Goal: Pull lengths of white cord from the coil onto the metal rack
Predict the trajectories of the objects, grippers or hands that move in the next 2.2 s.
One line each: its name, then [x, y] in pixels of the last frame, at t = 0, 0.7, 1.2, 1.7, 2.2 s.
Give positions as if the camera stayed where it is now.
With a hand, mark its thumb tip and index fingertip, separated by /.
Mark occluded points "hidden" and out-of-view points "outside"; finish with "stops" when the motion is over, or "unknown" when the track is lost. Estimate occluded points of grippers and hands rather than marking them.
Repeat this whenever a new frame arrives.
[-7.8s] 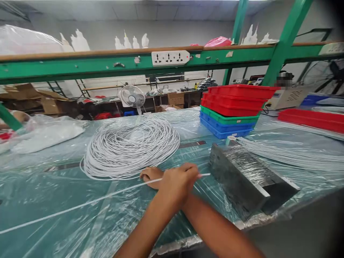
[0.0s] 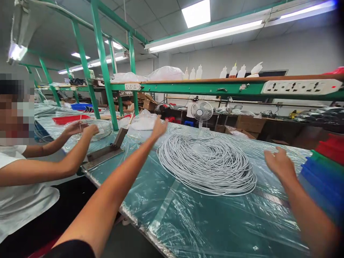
length of white cord: hidden hidden [120, 174] [214, 204] [220, 207]
left hand: [178, 136]/[175, 132] [118, 203]/[111, 173] [144, 214]/[151, 215] outside outside
right hand: [259, 152]/[262, 149] [217, 205]/[213, 201] [224, 202]/[218, 199] [225, 199]/[221, 196] [223, 199]/[220, 196]

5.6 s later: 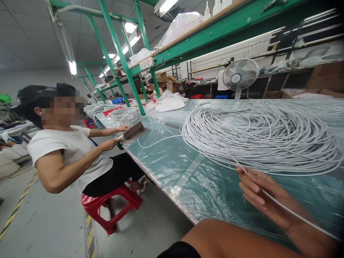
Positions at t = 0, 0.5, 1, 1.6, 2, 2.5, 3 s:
length of white cord: hidden hidden hidden hidden hidden [133, 142] [218, 165]

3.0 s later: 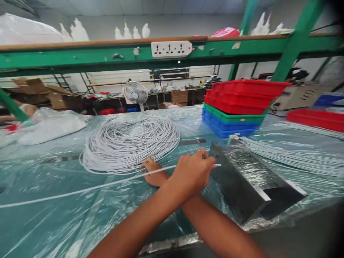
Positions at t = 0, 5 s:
left hand: [211, 164]/[207, 165] [99, 156]/[94, 151]
right hand: [142, 170]/[142, 166] [149, 120]/[151, 112]

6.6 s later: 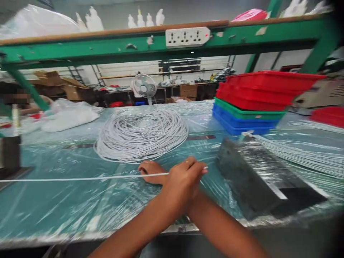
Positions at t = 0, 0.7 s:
length of white cord: [102, 178] [145, 176]
left hand: [202, 167]/[204, 168] [232, 161]/[234, 163]

